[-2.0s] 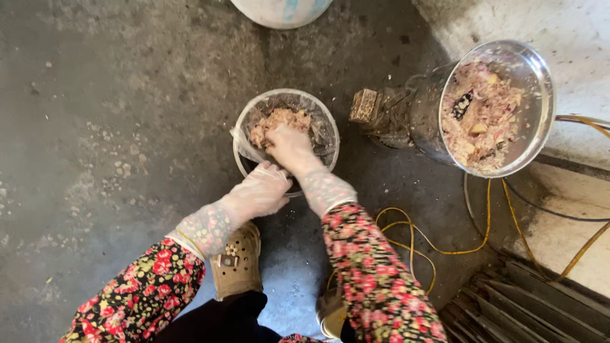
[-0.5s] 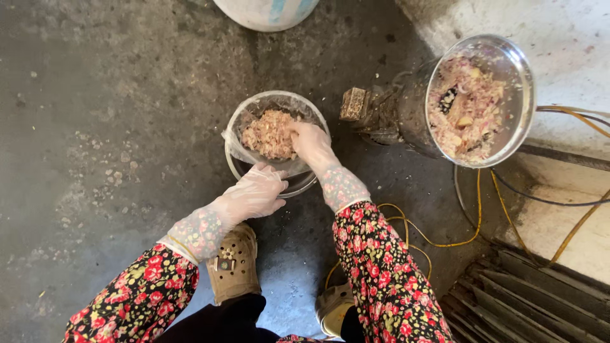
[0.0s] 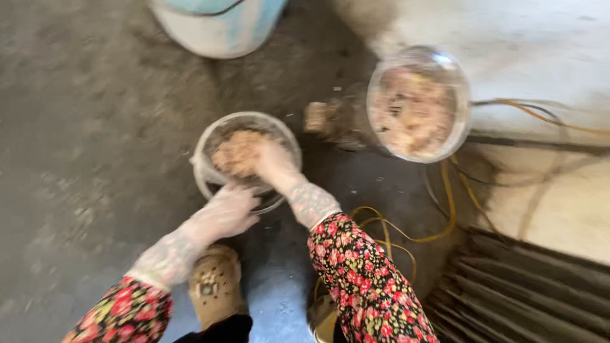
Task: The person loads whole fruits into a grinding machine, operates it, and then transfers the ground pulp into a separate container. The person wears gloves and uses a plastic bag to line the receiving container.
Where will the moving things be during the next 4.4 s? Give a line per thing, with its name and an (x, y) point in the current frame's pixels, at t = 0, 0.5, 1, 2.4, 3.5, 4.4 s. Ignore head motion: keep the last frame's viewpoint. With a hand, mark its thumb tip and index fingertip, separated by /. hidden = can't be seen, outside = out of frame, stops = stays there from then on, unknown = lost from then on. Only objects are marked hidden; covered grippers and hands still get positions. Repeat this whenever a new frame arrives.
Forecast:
clear plastic liner bag: (245, 154) (280, 177) (280, 177) (280, 177) (236, 153) (238, 153)
pinkish ground pulp: (415, 112) (415, 112) (380, 93) (409, 98) (313, 131) (238, 151)
left hand: (256, 219)/(256, 203) (292, 153)/(293, 137) (352, 86)/(349, 71) (349, 86)/(351, 75) (230, 205)/(230, 192) (239, 216)/(237, 202)
right hand: (246, 152)/(252, 148) (409, 93)/(403, 83) (388, 88)/(389, 82) (337, 101)/(329, 100) (309, 104)/(306, 119) (252, 147)/(246, 144)

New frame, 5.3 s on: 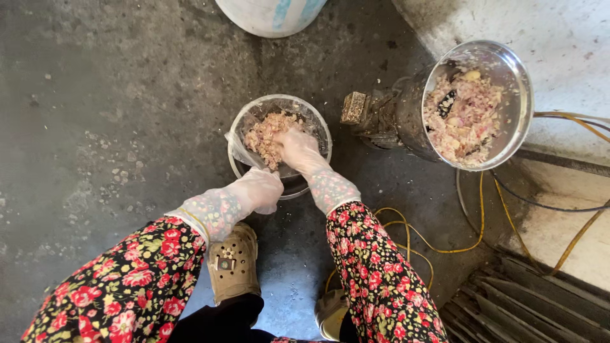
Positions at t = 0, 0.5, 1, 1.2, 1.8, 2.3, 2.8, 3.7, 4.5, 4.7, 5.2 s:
round metal bowl: (280, 147) (280, 147) (280, 147) (280, 147) (280, 147) (280, 147) (280, 147) (242, 114) (478, 79) (476, 79) (469, 87)
clear plastic liner bag: (276, 138) (269, 136) (285, 136) (285, 136) (285, 136) (285, 136) (285, 136) (254, 102) (511, 75) (508, 75) (500, 81)
pinkish ground pulp: (464, 116) (464, 116) (429, 109) (410, 103) (427, 98) (427, 95) (437, 93) (425, 89) hidden hidden hidden
left hand: (267, 203)/(269, 187) (278, 188)/(270, 179) (403, 90)/(396, 75) (391, 87)/(387, 79) (404, 92)/(413, 70) (407, 92)/(419, 75) (416, 88)/(430, 70) (202, 96)/(207, 88) (322, 61)/(316, 67) (326, 72)/(321, 79) (337, 74)/(320, 79)
right hand: (280, 148)/(277, 147) (298, 141)/(299, 134) (460, 100)/(450, 98) (430, 102)/(438, 98) (404, 92)/(393, 98) (429, 94)/(428, 80) (449, 101)/(448, 66) (462, 75)/(465, 65) (532, 91)/(521, 84) (525, 90)/(515, 83) (522, 99)/(511, 92)

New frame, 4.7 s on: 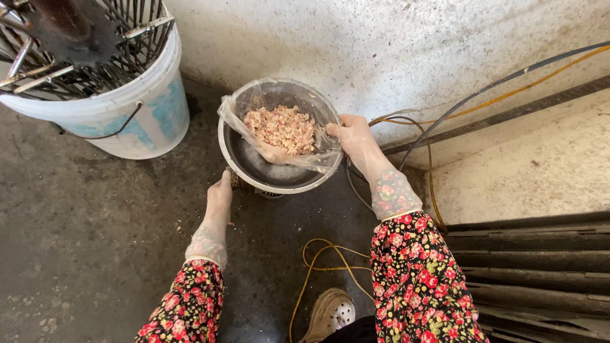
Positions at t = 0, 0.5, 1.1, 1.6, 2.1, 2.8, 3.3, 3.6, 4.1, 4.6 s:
round metal bowl: (280, 136) (284, 142) (284, 141) (279, 127) (255, 90) (250, 97) (249, 94) (248, 99) stops
clear plastic liner bag: (280, 128) (283, 132) (284, 131) (276, 116) (252, 81) (248, 89) (246, 86) (245, 92) stops
pinkish ground pulp: hidden hidden hidden hidden (288, 163) (274, 170) (290, 155) (283, 172) (285, 173) (271, 171)
left hand: (226, 173)/(230, 179) (231, 170)/(229, 179) (226, 159)/(219, 166) (224, 114)/(224, 124) (200, 114)/(207, 119) (201, 123)/(208, 126) (198, 122)/(205, 124) (199, 125)/(207, 126) (203, 128)/(211, 128) (203, 128)/(210, 126)
right hand: (327, 129)/(323, 127) (331, 134)/(327, 133) (330, 133)/(325, 131) (332, 105)/(328, 103) (332, 104)/(329, 113) (264, 137)/(254, 123) (258, 167)/(254, 163) (281, 168)/(273, 148) (277, 168)/(268, 150) (270, 169)/(265, 160)

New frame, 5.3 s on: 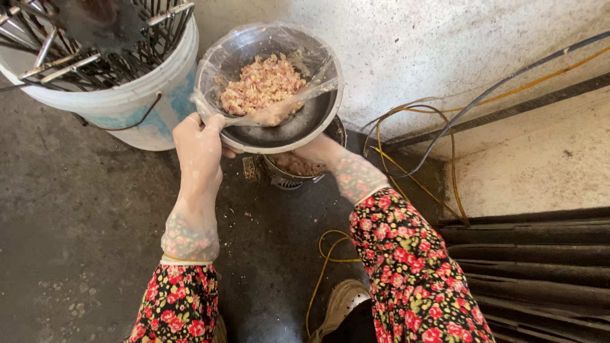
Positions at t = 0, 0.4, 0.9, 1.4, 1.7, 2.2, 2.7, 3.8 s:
round metal bowl: (269, 89) (267, 87) (265, 88) (269, 88) (267, 85) (265, 84) (297, 119) (305, 127)
clear plastic liner bag: (266, 80) (264, 78) (262, 79) (266, 80) (265, 77) (262, 75) (294, 109) (303, 117)
left hand: (219, 115)/(226, 115) (219, 115)/(224, 115) (217, 115)/(223, 117) (219, 115)/(226, 112) (219, 113)/(225, 112) (215, 112)/(222, 111) (248, 128)/(251, 133) (236, 156)/(242, 164)
right hand: (280, 140)/(273, 134) (280, 133)/(278, 117) (278, 109)/(273, 96) (287, 163)/(276, 156) (299, 151)/(294, 135) (297, 137)/(296, 122) (374, 81)/(369, 78) (370, 72)/(364, 68)

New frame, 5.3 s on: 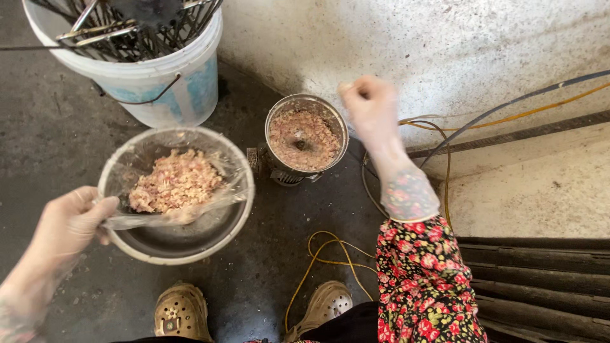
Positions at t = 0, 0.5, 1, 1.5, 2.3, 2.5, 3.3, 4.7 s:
round metal bowl: (176, 195) (202, 204) (206, 209) stops
clear plastic liner bag: (177, 180) (202, 195) (205, 203) (205, 203) (205, 203) (205, 203) (209, 211) (197, 188)
pinkish ground pulp: (304, 139) (304, 139) (303, 142) (323, 141) (323, 143) (324, 143) (245, 171) (309, 147)
left hand: (116, 200)/(120, 202) (166, 215)/(166, 214) (199, 192)/(197, 176) (278, 118)/(279, 110) (264, 114)/(280, 105) (265, 114)/(280, 103) (209, 259)/(208, 251) (246, 136)/(246, 132)
right hand: (340, 99)/(342, 104) (328, 109)/(324, 101) (312, 115)/(310, 116) (293, 116)/(295, 124) (285, 154)/(285, 158) (289, 147)/(292, 145) (234, 175)/(236, 175) (293, 122)/(291, 112)

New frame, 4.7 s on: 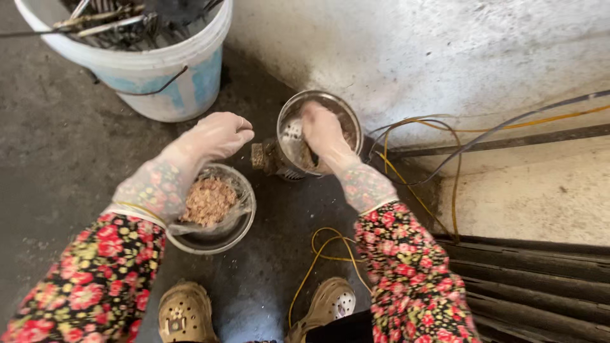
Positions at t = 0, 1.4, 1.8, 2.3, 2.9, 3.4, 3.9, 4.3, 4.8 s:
pinkish ground pulp: (319, 148) (325, 141) (315, 162) (301, 161) (299, 153) (306, 142) (260, 161) (209, 200) (209, 200)
left hand: (252, 133)/(251, 128) (282, 116)/(282, 106) (283, 117)/(282, 109) (284, 117)/(282, 111) (283, 114)/(284, 110) (270, 122)/(272, 127) (224, 253)/(227, 235) (224, 254)/(227, 241) (251, 184)/(242, 189)
right hand: (301, 118)/(299, 108) (300, 169)/(309, 174) (315, 132)/(318, 123) (302, 158)/(314, 171) (292, 159)/(294, 157) (309, 123)/(304, 125) (262, 154)/(257, 154) (219, 178)/(227, 182) (296, 136)/(295, 132)

